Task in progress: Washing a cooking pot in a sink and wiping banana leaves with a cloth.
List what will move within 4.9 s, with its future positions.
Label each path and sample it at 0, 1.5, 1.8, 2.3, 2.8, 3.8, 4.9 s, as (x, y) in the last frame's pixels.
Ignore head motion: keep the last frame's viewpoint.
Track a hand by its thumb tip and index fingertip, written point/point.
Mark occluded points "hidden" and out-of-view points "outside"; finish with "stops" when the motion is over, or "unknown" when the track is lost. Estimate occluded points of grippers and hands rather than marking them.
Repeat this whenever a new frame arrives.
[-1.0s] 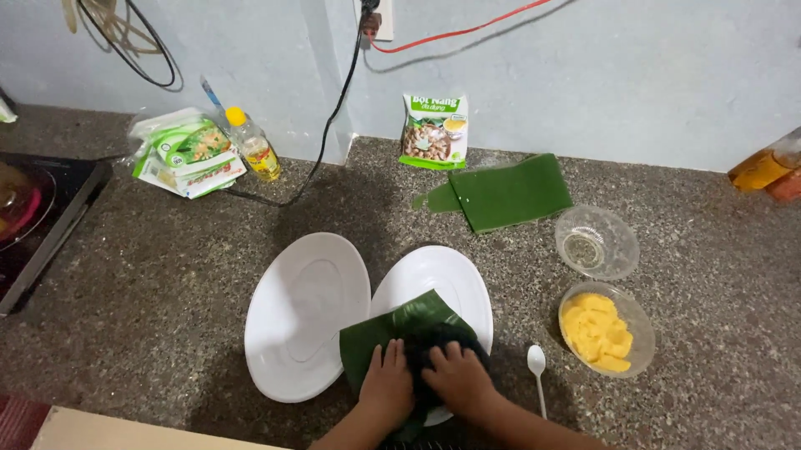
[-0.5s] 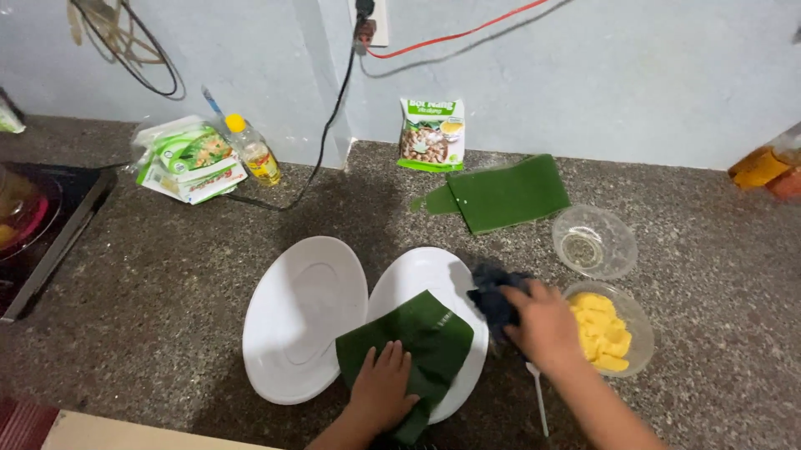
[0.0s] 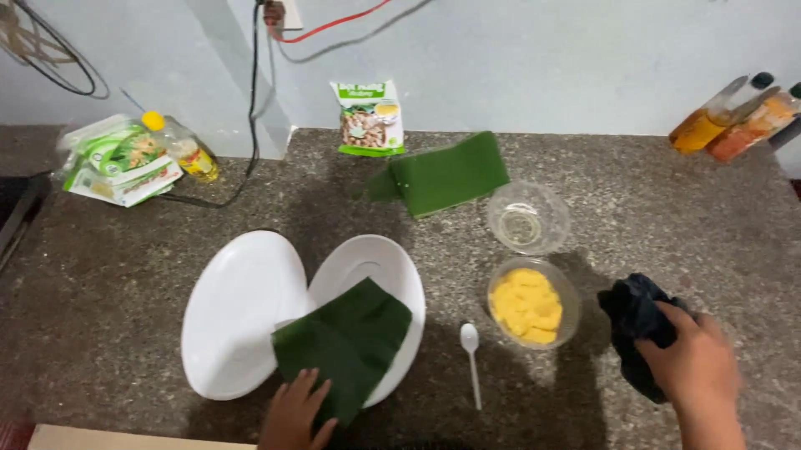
dark cloth: (641, 328) (656, 246) stops
single banana leaf piece: (343, 347) (349, 349) (343, 334) (332, 336) (339, 326) (337, 327) (331, 320)
white oval plate: (365, 318) (365, 318) (366, 325) (383, 324) stops
left hand: (338, 417)/(331, 381) (302, 389)/(312, 379) (284, 358)/(291, 345) (286, 355)/(284, 348) (293, 352)/(293, 336) (292, 354)/(284, 312) (282, 359)/(278, 338)
right hand: (642, 339)/(660, 304) (421, 353)/(435, 355) (416, 347)/(420, 352) (424, 353)/(429, 357) (430, 346)/(446, 339) (389, 323)/(397, 312) (396, 322)/(402, 314)

